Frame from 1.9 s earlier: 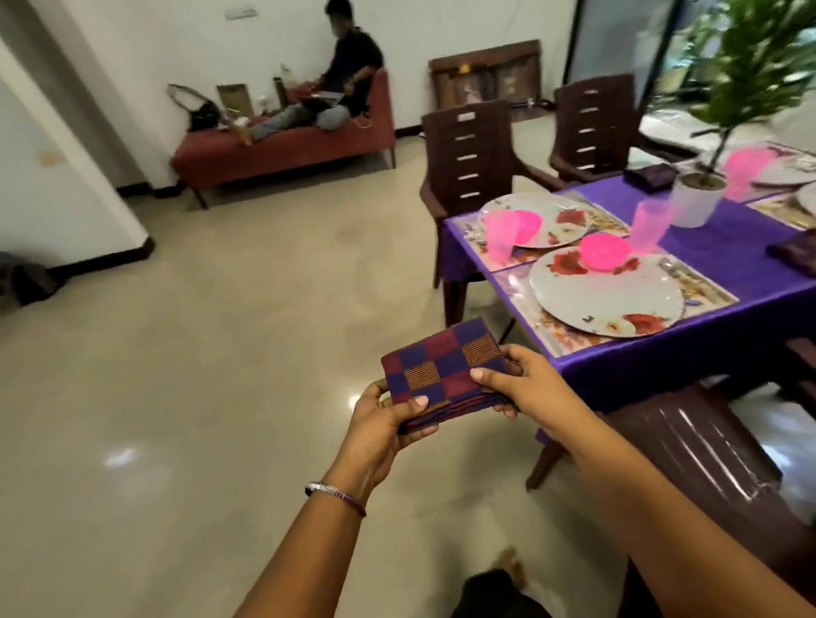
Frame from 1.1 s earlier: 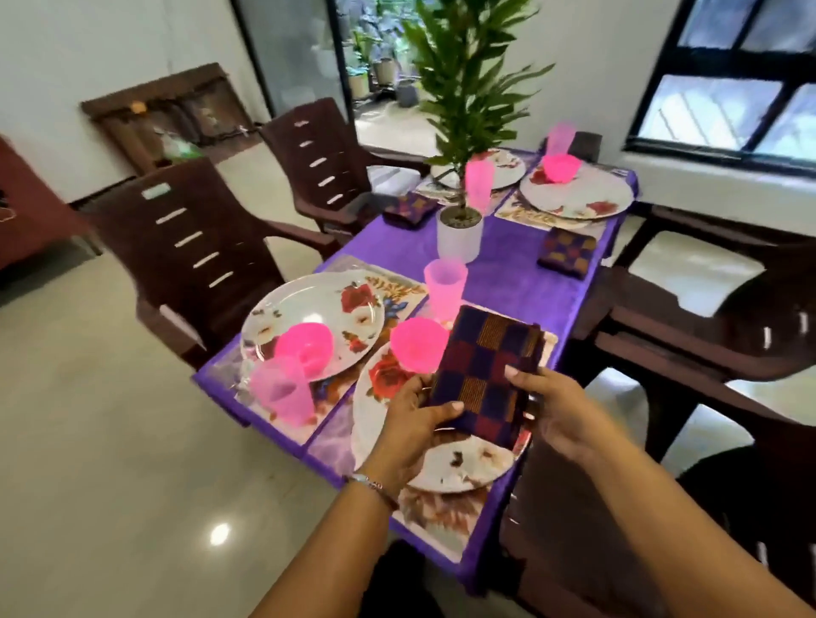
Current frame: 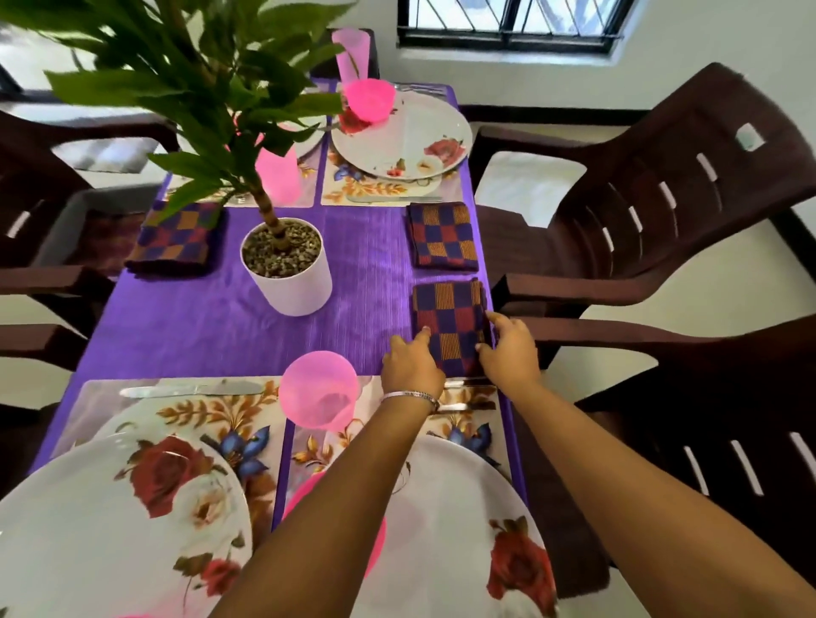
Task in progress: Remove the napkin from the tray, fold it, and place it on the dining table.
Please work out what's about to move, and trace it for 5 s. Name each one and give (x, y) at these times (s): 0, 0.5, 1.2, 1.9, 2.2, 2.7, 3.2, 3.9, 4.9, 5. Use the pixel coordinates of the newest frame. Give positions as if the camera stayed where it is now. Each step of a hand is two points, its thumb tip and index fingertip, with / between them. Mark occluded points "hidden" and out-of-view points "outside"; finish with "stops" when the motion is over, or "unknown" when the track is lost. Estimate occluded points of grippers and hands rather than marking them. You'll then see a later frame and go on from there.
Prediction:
left hand: (432, 364)/(424, 324) (461, 423)/(472, 407) unknown
right hand: (481, 344)/(491, 310) (516, 406)/(504, 389) unknown

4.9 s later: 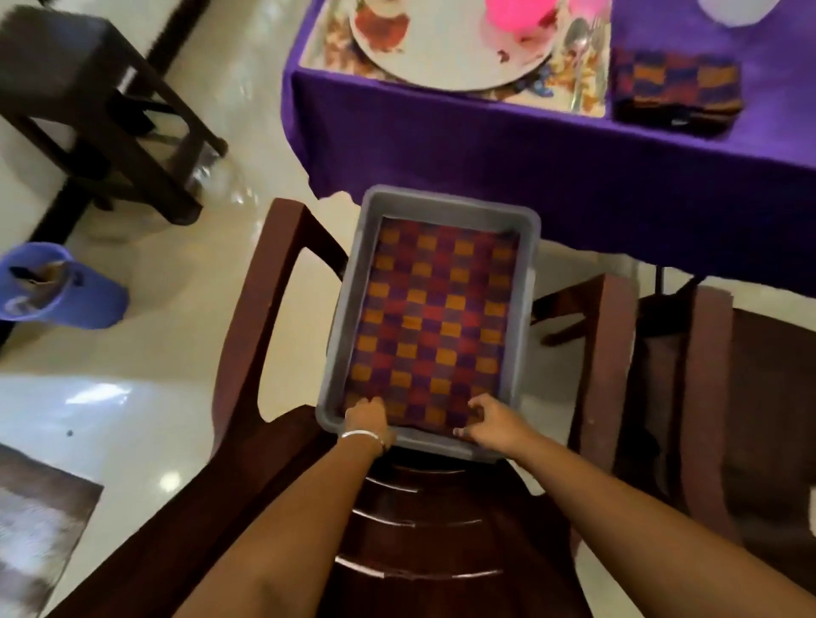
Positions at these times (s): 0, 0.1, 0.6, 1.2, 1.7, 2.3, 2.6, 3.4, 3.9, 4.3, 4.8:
checkered cloth napkin: (433, 324) (433, 324) (433, 324) (417, 329) (669, 469) hidden hidden hidden hidden hidden hidden
left hand: (386, 430)/(380, 417) (384, 427)/(380, 415) (423, 429)/(413, 427) (462, 374)/(472, 366) unknown
right hand: (451, 434)/(465, 407) (443, 428)/(457, 403) (432, 424)/(443, 404) (486, 376)/(467, 363) unknown

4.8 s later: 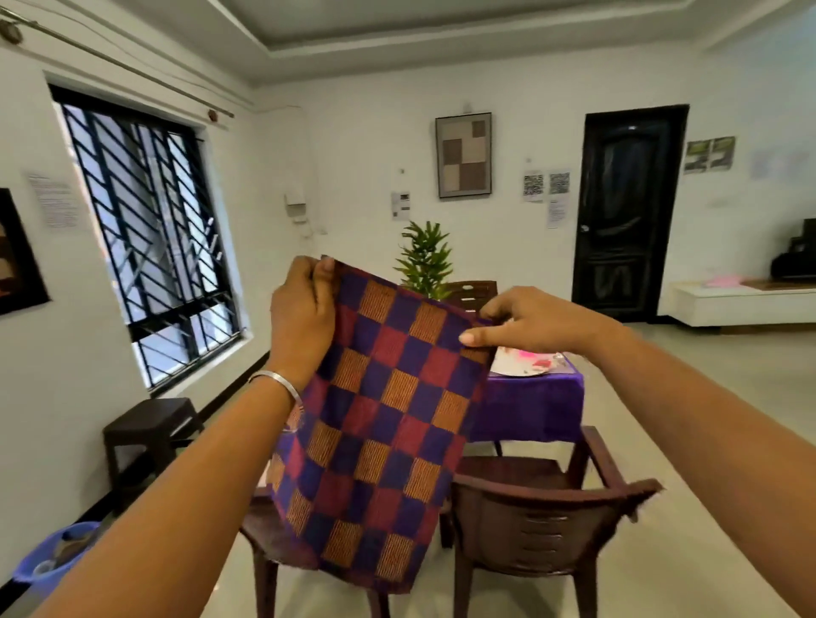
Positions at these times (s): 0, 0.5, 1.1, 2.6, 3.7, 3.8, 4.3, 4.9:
checkered cloth napkin: (376, 427) (655, 403) outside (815, 325) (687, 281) (681, 281) (629, 290) (584, 301)
left hand: (324, 258)/(323, 281) (534, 282)/(529, 303) outside (764, 299)/(738, 292) (663, 249)/(664, 253) (663, 249)/(663, 253) (611, 278)/(608, 286) (576, 294)/(558, 296)
right hand: (457, 335)/(486, 348) (756, 311)/(749, 322) outside outside (702, 269)/(678, 271) (689, 272)/(667, 278) (628, 280)/(620, 281) (583, 292)/(577, 292)

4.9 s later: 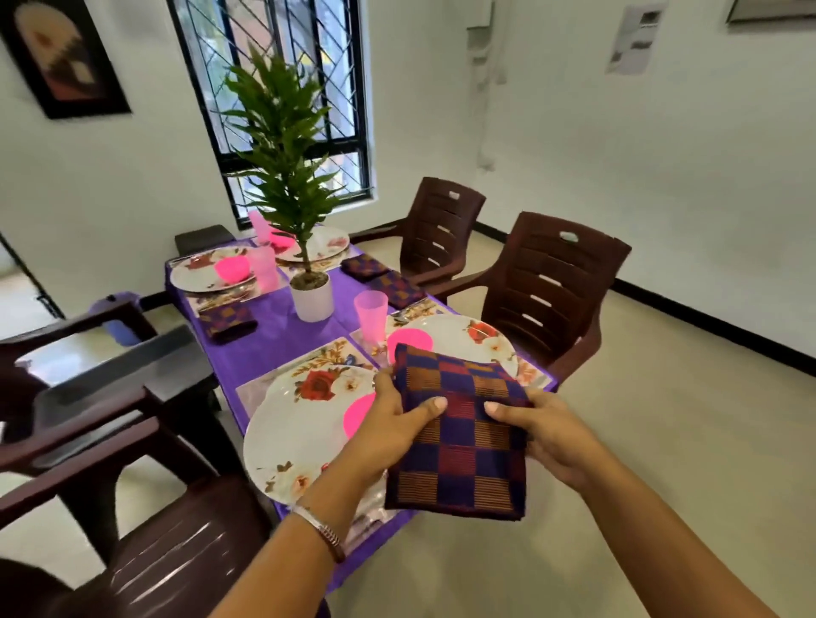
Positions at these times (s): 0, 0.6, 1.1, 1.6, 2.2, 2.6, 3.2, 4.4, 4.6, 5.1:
checkered cloth napkin: (459, 433) (381, 346) (368, 274) (364, 283) (375, 278) (358, 284) (294, 343) (244, 353) stops
left hand: (443, 399)/(409, 366) (363, 304)/(373, 309) (334, 249)/(329, 236) (320, 255)/(329, 239) (342, 270)/(337, 258) (337, 292)/(313, 261) (276, 357)/(259, 346) (251, 362)/(233, 351) (251, 358)/(233, 352) (236, 379)/(247, 371)
right hand: (484, 407)/(480, 393) (412, 311)/(408, 301) (407, 246)/(400, 241) (406, 255)/(399, 255) (396, 256)/(398, 246) (389, 282)/(380, 270) (320, 320)/(316, 313) (263, 356)/(261, 341) (265, 353)/(264, 339) (260, 350)/(247, 351)

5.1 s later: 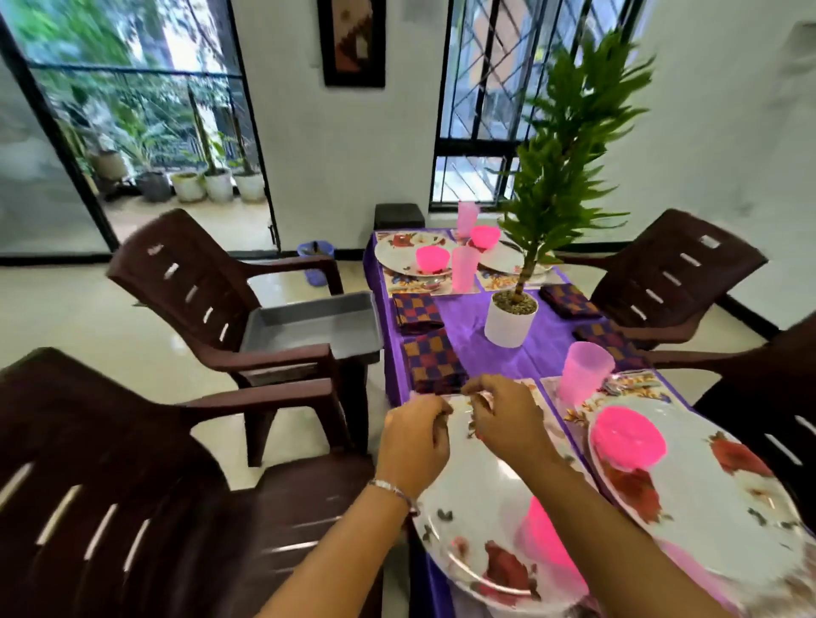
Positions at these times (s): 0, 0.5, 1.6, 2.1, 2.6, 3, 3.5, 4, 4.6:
gray plastic tray: (312, 331) (312, 331) (312, 331) (312, 331) (312, 331) (312, 331) (303, 322) (315, 347) (269, 298)
left hand: (440, 420)/(451, 414) (178, 617)/(208, 601) outside outside (71, 191)/(75, 191) (186, 218)/(190, 220) (228, 286)/(237, 288) (256, 311)/(267, 306) (239, 254)/(242, 256)
right hand: (478, 399)/(462, 392) outside/(290, 609) outside outside (105, 205)/(108, 203) (200, 234)/(211, 239) (217, 303)/(225, 312) (227, 335)/(240, 342) (211, 271)/(204, 269)

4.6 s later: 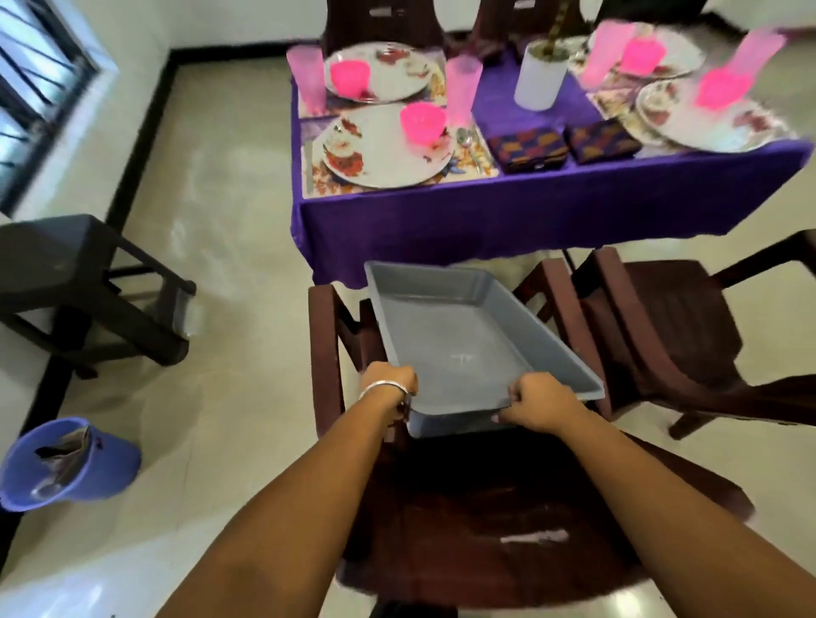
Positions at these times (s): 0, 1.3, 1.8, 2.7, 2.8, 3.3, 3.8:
gray plastic tray: (469, 347) outside outside outside outside outside outside
left hand: (411, 393)/(412, 390) outside outside outside outside outside outside
right hand: (492, 420)/(523, 410) outside outside (9, 209)/(30, 202) (12, 214)/(28, 206) (39, 233)/(58, 225) (35, 230)/(56, 220)

